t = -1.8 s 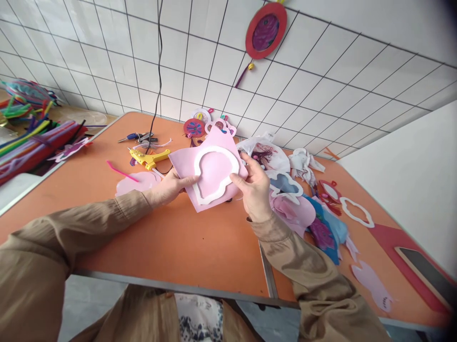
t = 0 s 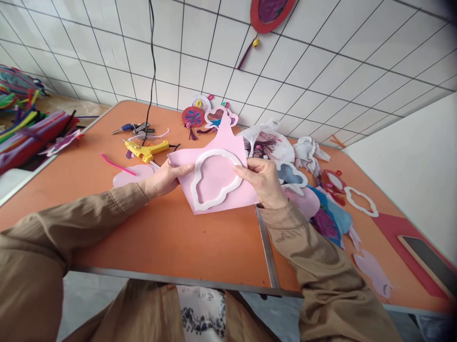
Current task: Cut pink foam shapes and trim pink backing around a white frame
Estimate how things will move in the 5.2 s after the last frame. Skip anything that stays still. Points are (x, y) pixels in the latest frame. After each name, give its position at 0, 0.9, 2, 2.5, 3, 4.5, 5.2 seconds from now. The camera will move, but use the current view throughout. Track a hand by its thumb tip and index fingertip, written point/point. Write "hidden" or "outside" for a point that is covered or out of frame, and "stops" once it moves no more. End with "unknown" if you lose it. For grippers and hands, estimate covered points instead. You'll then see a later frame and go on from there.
left hand: (196, 162)/(202, 158) (201, 166)/(200, 159) (200, 169)/(200, 163) (204, 173)/(204, 166) stops
right hand: (230, 167)/(254, 179) (232, 166)/(257, 178) (231, 164)/(257, 176) (231, 169)/(247, 177) (228, 168)/(251, 176) (229, 167)/(249, 176) (232, 162)/(240, 174)

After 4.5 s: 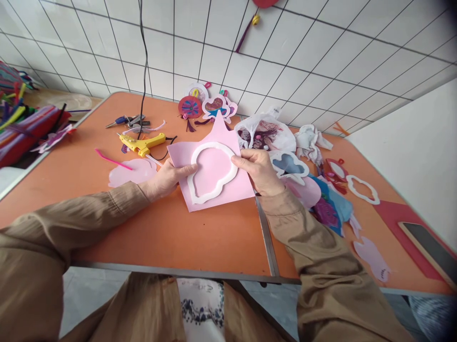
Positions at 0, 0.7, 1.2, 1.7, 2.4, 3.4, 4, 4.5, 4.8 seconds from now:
pink foam sheet: (214, 167) (211, 166) (194, 137) (193, 129) (201, 144) (199, 141) (178, 106) (175, 109) (175, 111)
white cloud-shaped foam frame: (213, 172) (211, 170) (198, 144) (195, 135) (201, 150) (200, 148) (179, 112) (177, 113) (178, 115)
black-handled scissors: hidden hidden (225, 174) (232, 169) hidden (255, 159) (248, 160) (224, 177) (225, 176)
left hand: (202, 165)/(198, 158) (202, 165)/(198, 157) (186, 142)/(181, 128) (181, 128)/(178, 112) (184, 143)/(184, 126) (187, 140)/(186, 124) (164, 108)/(163, 97) (165, 110)/(162, 113) (167, 111)/(161, 112)
right hand: (227, 158)/(249, 167) (230, 153)/(239, 165) (230, 175)/(221, 167) (225, 166)/(218, 161) unknown

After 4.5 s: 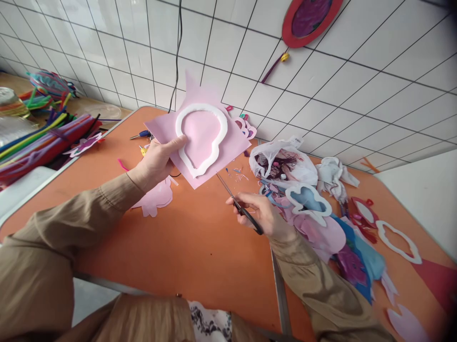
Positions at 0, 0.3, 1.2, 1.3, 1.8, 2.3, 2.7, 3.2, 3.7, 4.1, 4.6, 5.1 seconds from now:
pink foam sheet: (199, 134) (199, 136) (220, 168) (220, 170) (221, 173) (221, 174) (221, 174) (220, 174) (219, 176) (217, 177) (220, 183) (220, 183)
white cloud-shaped foam frame: (201, 138) (202, 140) (220, 174) (220, 175) (221, 179) (221, 179) (221, 179) (220, 180) (219, 181) (217, 183) (220, 189) (220, 189)
black-handled scissors: (239, 206) (241, 206) (278, 194) (278, 195) (274, 196) (272, 196) (271, 196) (268, 196) (268, 196) stops
left hand: (190, 135)/(186, 135) (192, 137)/(185, 135) (207, 167)/(206, 145) (208, 169)/(207, 147) (212, 171)/(209, 148) (212, 170)/(211, 155) (211, 172)/(210, 159) (210, 173)/(210, 157) (208, 174)/(210, 153) (202, 176)/(204, 163) (209, 181)/(210, 168) (211, 180)/(211, 167)
right hand: (232, 217)/(226, 206) (237, 217)/(229, 207) (278, 210)/(256, 185) (279, 209)/(256, 187) (271, 210)/(261, 201) (268, 209)/(258, 200) (264, 212)/(261, 204) (265, 213)/(254, 199) (262, 212)/(253, 200) (267, 213)/(255, 203) (274, 220)/(262, 212) (268, 218)/(263, 212)

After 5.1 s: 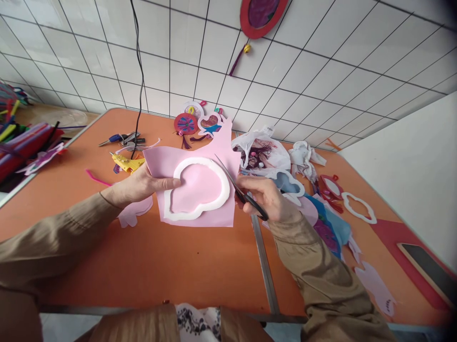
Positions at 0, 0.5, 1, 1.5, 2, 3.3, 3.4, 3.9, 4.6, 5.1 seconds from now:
pink foam sheet: (196, 182) (195, 183) (193, 184) (190, 188) (189, 189) (188, 199) (187, 200) (183, 205) (184, 206) (182, 209)
white cloud-shaped foam frame: (197, 188) (196, 188) (194, 189) (192, 191) (191, 193) (190, 203) (190, 204) (185, 210) (186, 210) (184, 214)
black-handled scissors: (239, 192) (239, 191) (239, 191) (242, 192) (242, 192) (241, 199) (241, 200) (244, 205) (245, 206) (241, 207)
left hand: (185, 181)/(187, 167) (185, 182)/(187, 166) (183, 183)/(184, 172) (182, 184)/(188, 173) (182, 185)/(190, 171) (184, 195)/(191, 184) (184, 196)/(190, 186) (181, 201)/(186, 193) (181, 202)/(187, 194) (182, 204)/(190, 197)
right hand: (241, 210)/(240, 204) (237, 210)/(239, 203) (235, 207)/(233, 198) (239, 212)/(234, 198) (239, 212)/(232, 196) (239, 218)/(233, 206) (241, 218)/(233, 206) (241, 218)/(232, 211) (240, 221)/(231, 210) (236, 220)/(228, 213)

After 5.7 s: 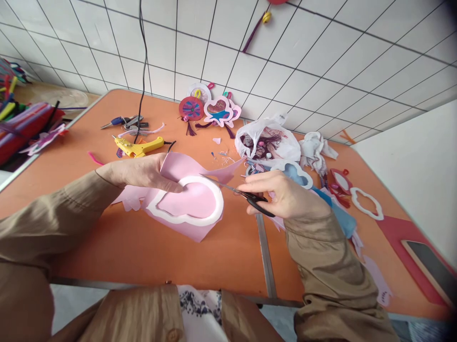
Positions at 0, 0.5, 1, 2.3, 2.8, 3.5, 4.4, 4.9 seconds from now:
pink foam sheet: (186, 197) (187, 177) (186, 170) (190, 158) (181, 138) (182, 141) (187, 147) (189, 150)
white cloud-shaped foam frame: (187, 200) (188, 179) (189, 172) (190, 154) (182, 130) (183, 134) (189, 141) (191, 143)
black-handled scissors: (244, 195) (254, 182) (243, 175) (247, 174) (246, 167) (220, 184) (230, 181) (227, 181)
left hand: (186, 191)/(190, 186) (180, 170)/(186, 160) (180, 164)/(185, 151) (176, 144)/(180, 121) (166, 127)/(165, 113) (170, 130)/(168, 122) (176, 135)/(172, 124) (177, 137)/(172, 122)
right hand: (241, 206)/(243, 206) (261, 200)/(243, 192) (238, 189)/(232, 177) (246, 187)/(229, 173) (256, 184)/(229, 169) (215, 195)/(210, 186) (217, 189)/(220, 184) (215, 193)/(218, 186)

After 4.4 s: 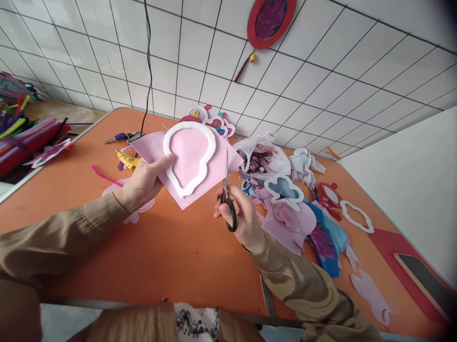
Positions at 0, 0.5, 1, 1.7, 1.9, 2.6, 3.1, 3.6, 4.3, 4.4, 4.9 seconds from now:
pink foam sheet: (187, 162) (189, 165) (188, 166) (188, 168) (190, 170) (188, 169) (188, 169) (189, 169) stops
white cloud-shaped foam frame: (189, 157) (190, 158) (191, 159) (192, 161) (193, 163) (192, 163) (192, 163) (193, 164) stops
left hand: (177, 152)/(173, 141) (178, 153)/(174, 139) (179, 154)/(175, 138) (179, 155)/(176, 139) (180, 157)/(175, 140) (179, 156)/(174, 139) (179, 157)/(176, 141) (181, 158)/(177, 142) (185, 161)/(179, 142) stops
right hand: (214, 202)/(217, 197) (212, 206)/(215, 199) (221, 204)/(216, 201) (219, 210)/(214, 202) (221, 211)/(213, 203) (210, 207)/(213, 204) (223, 209)/(214, 203) (225, 210)/(213, 202) (223, 205)/(218, 210) (222, 204)/(218, 210) (218, 205)/(219, 211)

